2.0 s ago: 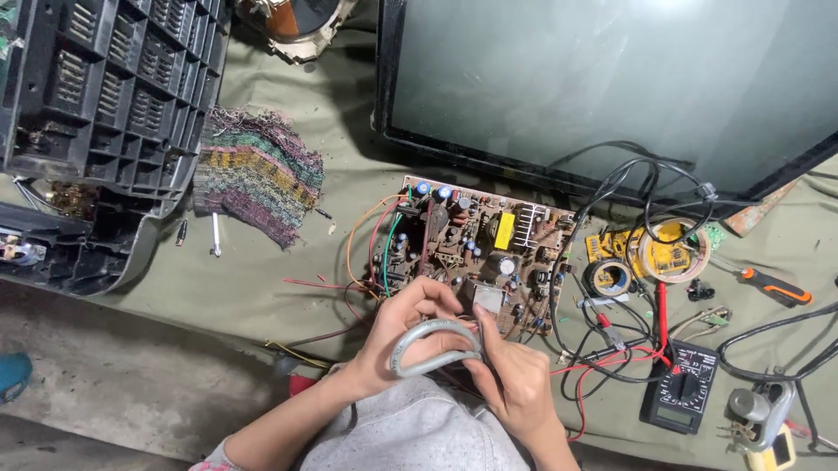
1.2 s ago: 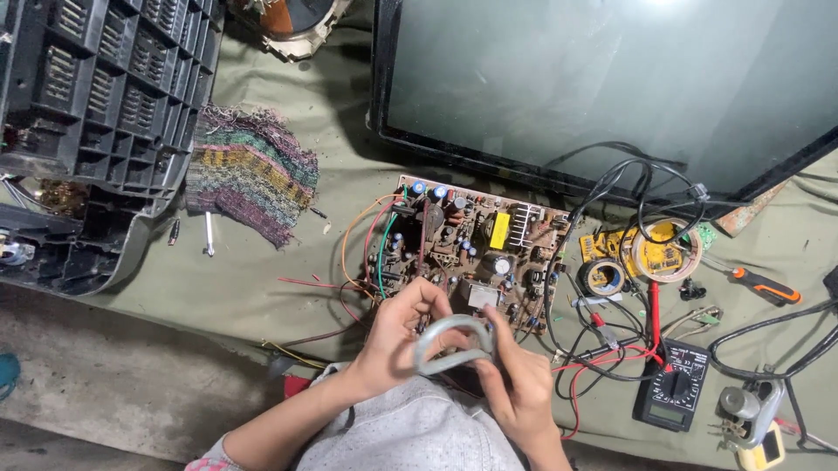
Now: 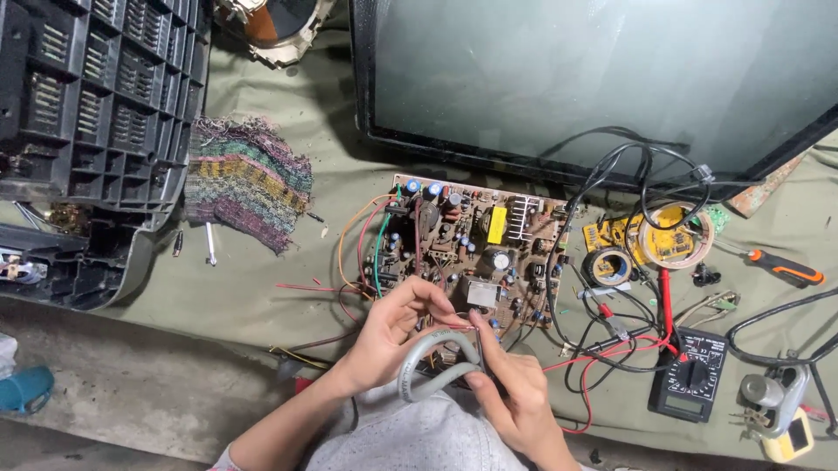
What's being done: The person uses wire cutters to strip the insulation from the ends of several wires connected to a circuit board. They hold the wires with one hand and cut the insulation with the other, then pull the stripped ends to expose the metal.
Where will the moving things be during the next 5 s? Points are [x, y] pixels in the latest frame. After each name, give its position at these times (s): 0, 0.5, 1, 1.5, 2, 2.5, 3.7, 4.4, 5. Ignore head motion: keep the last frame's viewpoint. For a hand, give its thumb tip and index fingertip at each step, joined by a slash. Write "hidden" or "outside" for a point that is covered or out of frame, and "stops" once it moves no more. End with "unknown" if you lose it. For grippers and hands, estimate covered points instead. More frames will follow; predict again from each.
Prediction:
grey-handled scissors: [461, 358] [458, 355] [540, 343] [530, 356] [469, 366] [465, 363] [466, 357] [460, 352] [470, 337]
thin pink-red wire: [453, 326] [447, 321] [458, 323] [460, 319] [466, 322] [465, 322] [468, 318] [461, 313] [473, 312]
left hand: [445, 337]/[446, 305] [456, 350]/[437, 314] [448, 321]/[441, 297] [450, 322]/[442, 297] [457, 330]/[445, 297] [458, 336]/[445, 299] [457, 343]/[448, 306] [451, 341]/[449, 313] [460, 329]/[459, 304]
right hand: [469, 377]/[475, 320] [467, 370]/[473, 316] [545, 345]/[508, 314] [534, 351]/[491, 310] [475, 381]/[481, 313] [468, 380]/[480, 309] [472, 374]/[483, 316] [470, 367]/[479, 314] [478, 358]/[495, 311]

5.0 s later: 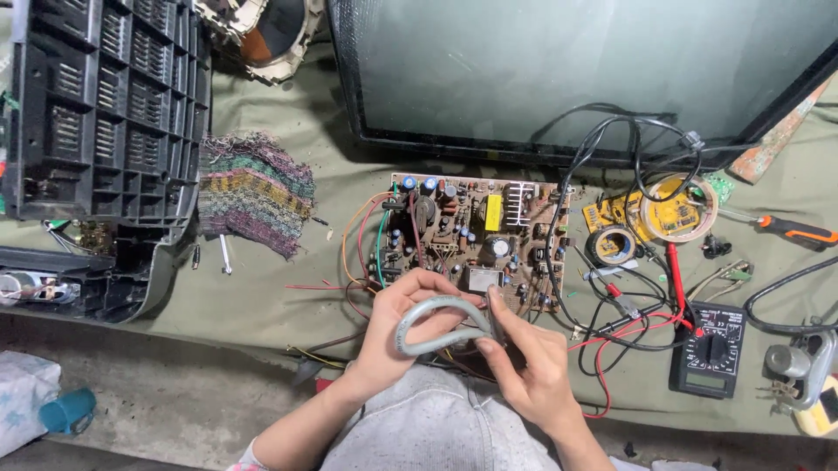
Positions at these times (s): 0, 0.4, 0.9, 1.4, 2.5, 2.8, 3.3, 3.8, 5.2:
grey-handled scissors: [469, 324] [472, 323] [571, 323] [479, 408] [579, 380] [590, 375] [586, 358] [550, 337] [514, 355]
thin pink-red wire: [470, 300] [468, 301] [459, 317] hidden [461, 345] [462, 344] [471, 300] [482, 271] [478, 291]
left hand: [458, 317]/[456, 293] [456, 324]/[460, 298] [439, 328]/[450, 308] [465, 464]/[473, 390] [533, 459]/[535, 395] [446, 380]/[460, 358] [456, 301]/[469, 295] [477, 283]/[480, 266] [473, 302]/[475, 289]
right hand: [479, 345]/[491, 297] [490, 332]/[504, 294] [582, 345]/[615, 319] [511, 399]/[519, 371] [544, 401]/[581, 319] [556, 406]/[562, 328] [615, 411]/[522, 362] [519, 349]/[503, 339] [485, 381]/[517, 360]

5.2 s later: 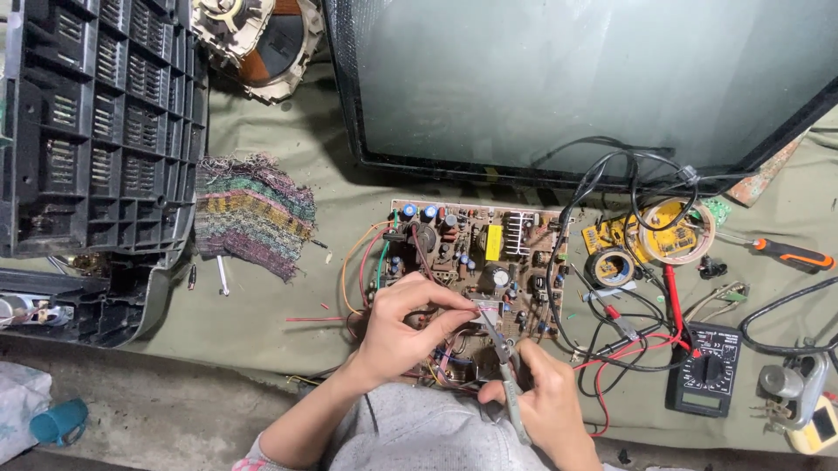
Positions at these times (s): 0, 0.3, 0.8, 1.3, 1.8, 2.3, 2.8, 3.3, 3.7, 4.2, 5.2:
grey-handled scissors: [507, 368] [508, 369] [516, 360] [517, 357] [513, 388] [503, 388] [509, 356] [513, 360] [498, 389] [498, 393] [510, 370]
thin pink-red wire: [471, 309] [473, 310] [467, 318] [461, 333] [469, 334] [462, 329] [461, 322] [463, 331] [462, 335] [458, 333] [466, 327]
left hand: [466, 320]/[468, 307] [470, 319]/[472, 307] [464, 317]/[470, 311] [441, 327]/[463, 327] [460, 330]/[469, 332] [455, 325]/[458, 320] [460, 324]/[457, 316] [460, 336]/[459, 327] [458, 335]/[453, 332] [456, 336]/[453, 331] [458, 332]/[460, 326]
right hand: [478, 394]/[509, 373] [477, 392]/[515, 380] [479, 372]/[530, 364] [494, 360]/[541, 343] [484, 429]/[516, 398] [502, 412]/[496, 413] [474, 370]/[525, 353] [478, 369]/[533, 358] [479, 431]/[497, 407] [547, 398]/[503, 440] [471, 411]/[524, 379]

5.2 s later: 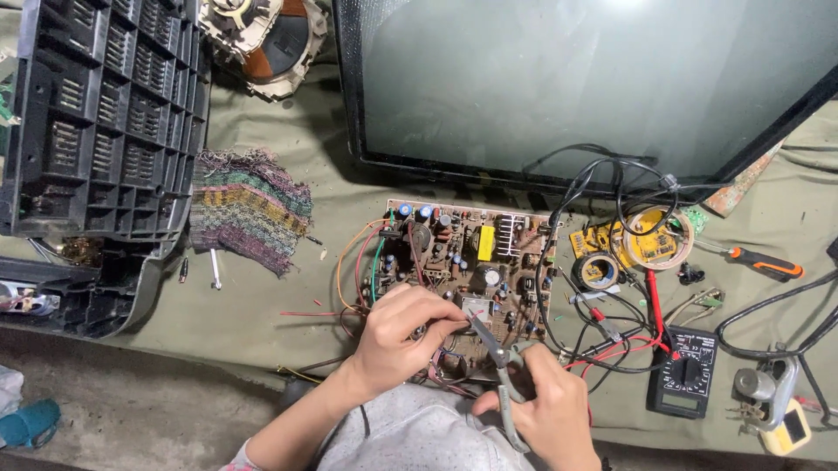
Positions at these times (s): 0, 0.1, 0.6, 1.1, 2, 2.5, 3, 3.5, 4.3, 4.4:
grey-handled scissors: [504, 366] [504, 367] [503, 364] [502, 365] [496, 374] [497, 394] [489, 385] [487, 382] [481, 379] [481, 380]
thin pink-red wire: [463, 319] [464, 320] [462, 321] [461, 321] [459, 327] [453, 328] [449, 316] [450, 311] [449, 304] [450, 304]
left hand: [455, 325]/[458, 318] [456, 324]/[458, 318] [452, 325]/[457, 318] [452, 326]/[459, 318] [455, 331]/[456, 322] [477, 349]/[449, 334] [465, 333]/[440, 332] [467, 325]/[438, 327] [464, 317]/[438, 319] [465, 316]/[439, 318]
right hand: [465, 407]/[517, 375] [466, 405]/[518, 371] [463, 403]/[518, 367] [469, 411]/[514, 369] [460, 411]/[509, 382] [513, 421]/[478, 417] [478, 424]/[477, 393] [463, 413]/[474, 388] [472, 400]/[464, 391] [474, 398]/[463, 391]

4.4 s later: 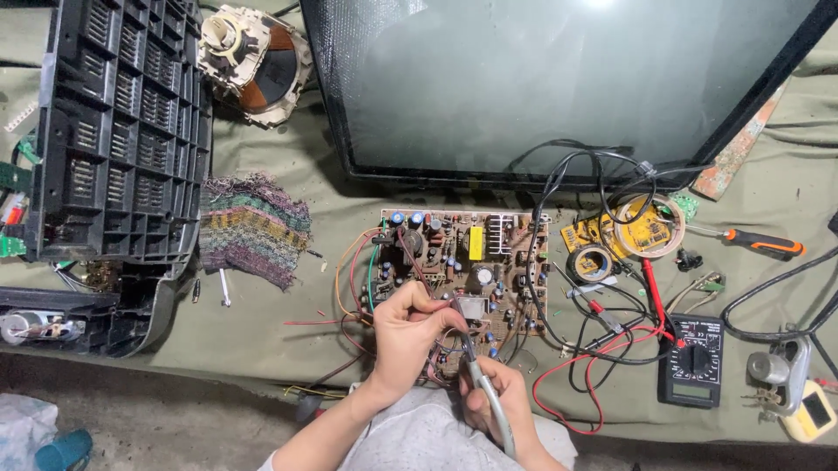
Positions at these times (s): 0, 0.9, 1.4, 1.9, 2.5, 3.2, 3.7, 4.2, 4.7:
grey-handled scissors: [481, 379] [487, 386] [529, 333] [518, 348] [534, 364] [554, 330] [516, 362] [503, 369] [505, 378]
thin pink-red wire: [441, 306] [447, 311] [450, 358] [451, 365] [459, 361] [475, 328] [458, 311] [455, 316] [458, 319]
left hand: [458, 317]/[431, 321] [439, 307]/[445, 307] [445, 347]/[443, 347] [439, 350]/[446, 352] [456, 349]/[458, 342] [465, 333]/[470, 316] [453, 317]/[457, 305] [454, 317]/[455, 312] [454, 317]/[455, 314]
right hand: [473, 397]/[465, 393] [503, 410]/[454, 382] [476, 365]/[485, 352] [458, 380]/[475, 353] [468, 373]/[491, 350] [489, 347]/[502, 327] [489, 382]/[526, 352] [476, 397]/[512, 380] [484, 418]/[499, 389]

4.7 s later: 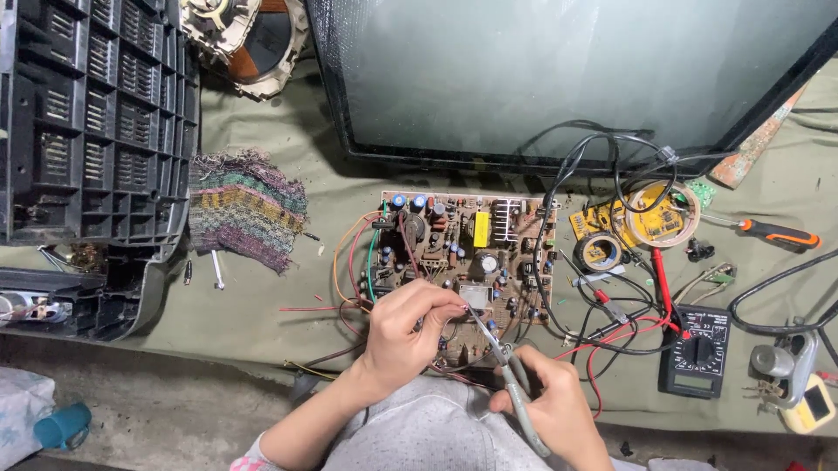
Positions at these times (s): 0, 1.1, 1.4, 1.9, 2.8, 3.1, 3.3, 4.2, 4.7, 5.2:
grey-handled scissors: [507, 368] [496, 383] [496, 383] [497, 382] [498, 370] [518, 361] [500, 361] [507, 358] [493, 378] [527, 353]
thin pink-red wire: [461, 310] [455, 314] [456, 313] [459, 310] [459, 307] [463, 289] [468, 285] [470, 312] [458, 317] [440, 316]
left hand: [456, 308]/[458, 305] [475, 332]/[445, 328] [477, 328]/[445, 327] [479, 322]/[444, 329] [479, 328]/[458, 314] [453, 300]/[465, 287] [457, 301]/[470, 278] [456, 326]/[480, 309] [482, 346]/[451, 326] [468, 317]/[417, 334]
right hand: [484, 407]/[500, 378] [478, 414]/[481, 396] [481, 414]/[482, 393] [476, 400]/[478, 395] [486, 401]/[479, 377] [494, 390]/[500, 372] [466, 396]/[509, 364] [467, 383]/[523, 370] [478, 414]/[478, 389] [515, 374]/[496, 379]

